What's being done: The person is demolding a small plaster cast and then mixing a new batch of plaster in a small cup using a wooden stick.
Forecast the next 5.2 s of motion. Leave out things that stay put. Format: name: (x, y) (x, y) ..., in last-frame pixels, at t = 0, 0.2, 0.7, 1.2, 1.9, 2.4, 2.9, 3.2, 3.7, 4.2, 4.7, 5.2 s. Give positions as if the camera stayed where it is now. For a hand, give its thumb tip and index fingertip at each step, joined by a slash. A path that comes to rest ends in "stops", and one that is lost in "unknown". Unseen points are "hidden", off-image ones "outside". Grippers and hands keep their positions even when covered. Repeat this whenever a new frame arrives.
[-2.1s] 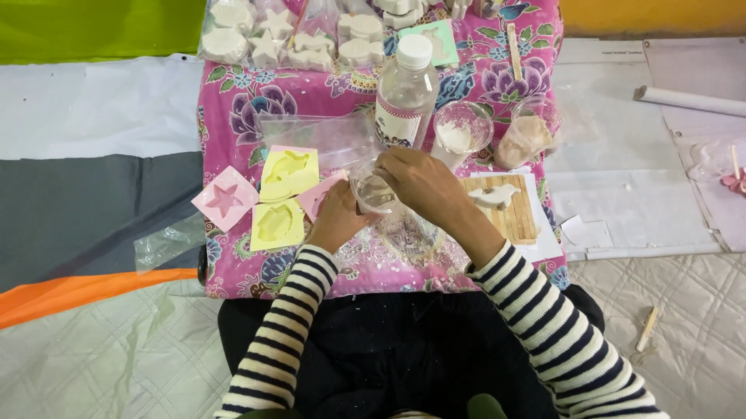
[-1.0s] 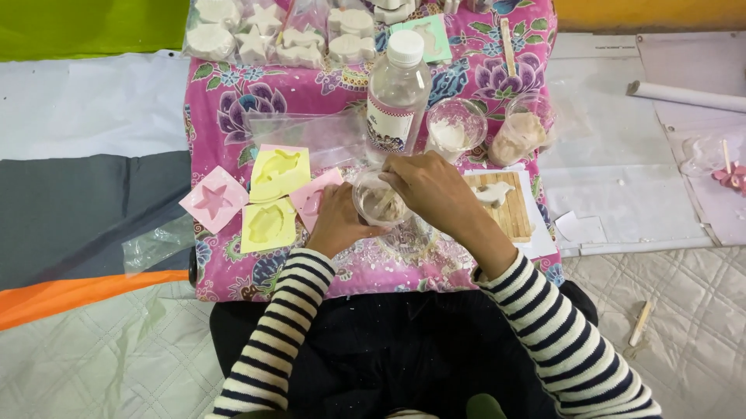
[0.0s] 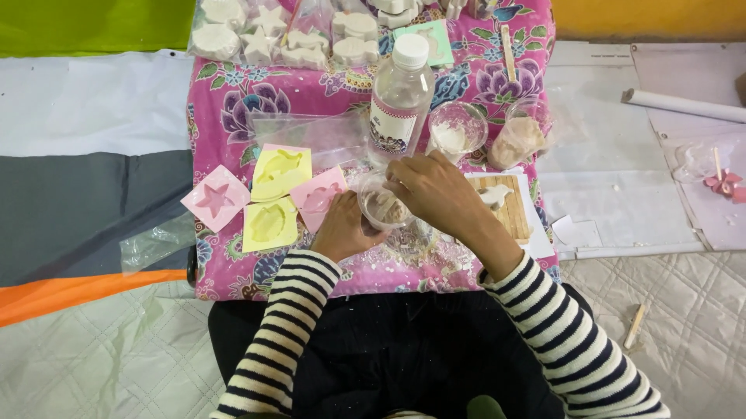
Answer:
small clear plastic mixing cup: (385, 204) (386, 204) (386, 204) (386, 205) (383, 206) (382, 215) (396, 208) (398, 211) (405, 219) (404, 220) (399, 220) (394, 218)
left hand: (387, 231)/(373, 200) (390, 229)/(375, 199) (389, 228)/(374, 199) (413, 221)/(384, 198) (418, 236)/(373, 175) (404, 220)/(392, 221) (386, 192)/(374, 179) (381, 202)/(380, 186) (382, 202)/(395, 189) (384, 210)/(398, 192) (380, 210)/(394, 192) (372, 208)/(387, 189)
right hand: (392, 186)/(391, 171) (392, 183)/(393, 171) (393, 190)/(396, 186) (385, 184)/(387, 186) (389, 187)/(395, 195) (394, 181)/(400, 185) (414, 195)/(407, 193) (409, 205)/(408, 210) (427, 228)/(424, 229) (416, 219)/(413, 221) (412, 209)/(411, 214) (412, 214)/(411, 218)

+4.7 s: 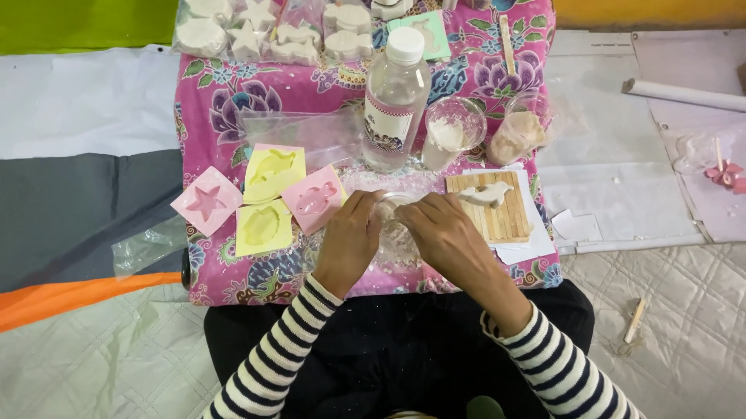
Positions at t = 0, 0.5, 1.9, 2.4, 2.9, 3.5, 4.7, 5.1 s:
small clear plastic mixing cup: (393, 225) (387, 223) (379, 223) (383, 226) (378, 208) (372, 199) (366, 198) (367, 194)
left hand: (374, 214)/(387, 195) (365, 213)/(380, 192) (384, 233)/(375, 195) (377, 217)/(369, 213) (364, 200)/(368, 185) (354, 192)/(358, 173) (349, 194)/(351, 172) (351, 192)/(352, 172)
right hand: (405, 214)/(404, 219) (405, 219)/(404, 224) (382, 206)/(384, 204) (411, 227)/(393, 220) (390, 236)/(383, 243) (383, 200)/(386, 205) (367, 191)/(370, 199) (377, 181)/(381, 183)

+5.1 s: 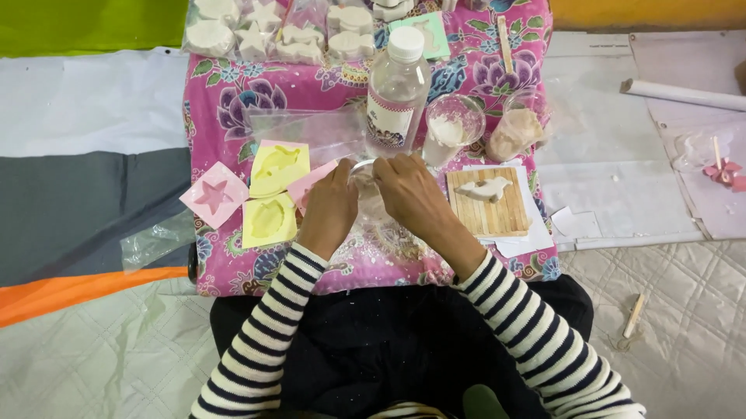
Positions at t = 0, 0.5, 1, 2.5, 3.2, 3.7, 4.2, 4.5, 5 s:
small clear plastic mixing cup: (368, 187) (366, 192) (356, 198) (356, 193) (361, 194) stops
right hand: (378, 174)/(382, 176) (377, 183)/(378, 179) (368, 196)/(362, 198) (371, 178)/(373, 179) (373, 174)/(369, 177) (376, 175)/(374, 180) (371, 172)/(368, 177) (361, 173)/(357, 181) (366, 175)/(372, 178)

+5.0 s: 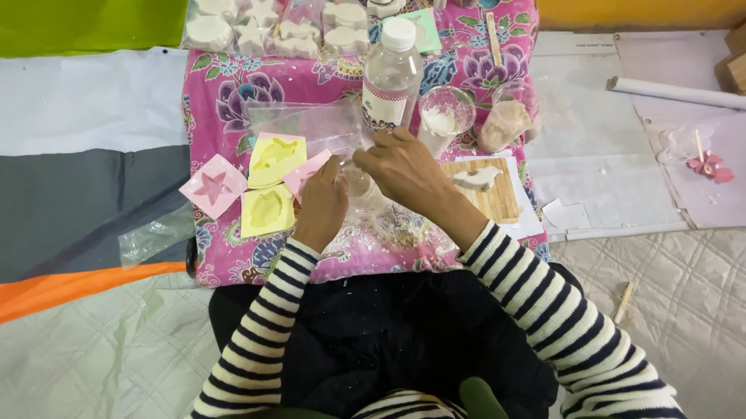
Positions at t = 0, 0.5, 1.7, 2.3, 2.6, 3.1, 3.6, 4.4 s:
right hand: (363, 162)/(369, 164) (365, 169)/(357, 171) (357, 170)/(356, 167) (362, 173)/(360, 173) (358, 169)/(355, 170) (353, 174)/(350, 178) (354, 177)/(348, 175) (358, 169)/(357, 164)

